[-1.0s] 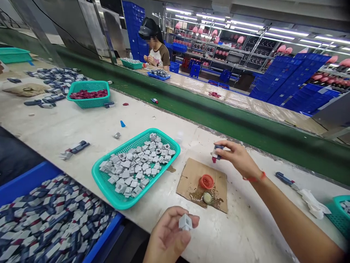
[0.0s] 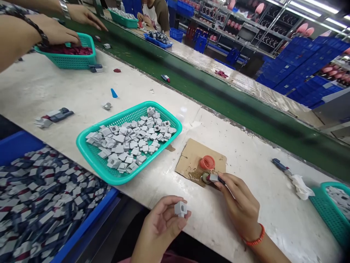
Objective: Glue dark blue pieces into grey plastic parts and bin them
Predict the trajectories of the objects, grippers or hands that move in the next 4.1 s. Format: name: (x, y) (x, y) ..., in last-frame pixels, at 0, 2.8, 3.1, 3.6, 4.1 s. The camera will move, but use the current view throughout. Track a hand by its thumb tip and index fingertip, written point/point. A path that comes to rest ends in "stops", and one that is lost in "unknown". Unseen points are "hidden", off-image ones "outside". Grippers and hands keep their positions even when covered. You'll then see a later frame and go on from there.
grey plastic socket: hidden (137, 134) (157, 187) (165, 202) (171, 214)
dark blue piece with grey collar and red tip: (166, 78) (243, 99) (258, 160) (238, 182) (219, 178)
left hand: (185, 216)/(181, 203) (138, 137)/(142, 133) (158, 202)/(159, 171) unknown
right hand: (221, 184)/(218, 174) (237, 108)/(232, 105) (247, 157)/(240, 150) (232, 184)/(229, 173) (221, 184)/(216, 175)

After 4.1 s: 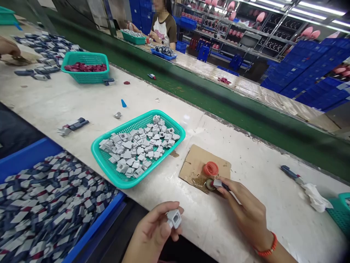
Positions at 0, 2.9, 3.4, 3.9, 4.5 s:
grey plastic socket: hidden hidden hidden (186, 238) (181, 223)
dark blue piece with grey collar and red tip: (152, 76) (190, 86) (243, 149) (241, 204) (219, 184)
left hand: (174, 219)/(176, 205) (140, 148)/(148, 144) unknown
right hand: (225, 191)/(219, 181) (185, 89)/(186, 89) (242, 164)/(231, 154) (236, 199)/(233, 191) (223, 188)/(219, 177)

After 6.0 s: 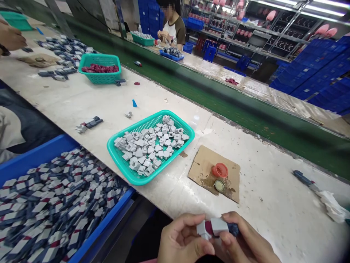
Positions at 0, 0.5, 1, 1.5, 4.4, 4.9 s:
dark blue piece with grey collar and red tip: (138, 64) (138, 64) (138, 64) (138, 64) (187, 70) (295, 58)

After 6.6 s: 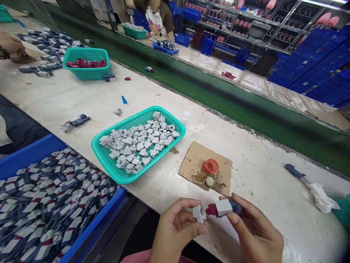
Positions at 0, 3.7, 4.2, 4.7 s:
dark blue piece with grey collar and red tip: (149, 69) (266, 122) (228, 188) (222, 187)
right hand: (227, 214)/(233, 198) (256, 154)/(252, 144) (229, 190)/(227, 179) (227, 190)/(225, 179)

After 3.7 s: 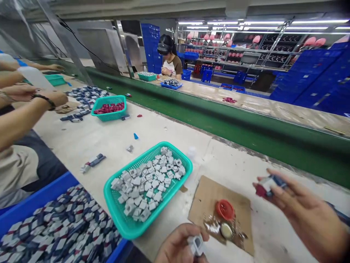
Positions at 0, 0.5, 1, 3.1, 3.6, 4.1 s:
dark blue piece with grey collar and red tip: (270, 186) (245, 262) (238, 259) hidden hidden hidden
right hand: (273, 200)/(267, 183) (250, 249)/(245, 233) (247, 248)/(242, 234) unknown

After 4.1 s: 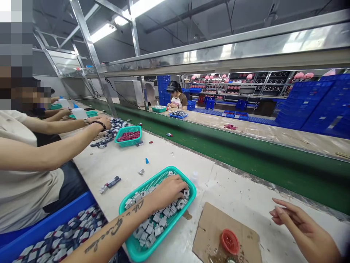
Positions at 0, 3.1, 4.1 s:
dark blue piece with grey collar and red tip: (169, 135) (232, 249) (223, 260)
left hand: (186, 194)/(188, 195) outside outside
right hand: (276, 210)/(272, 202) outside outside

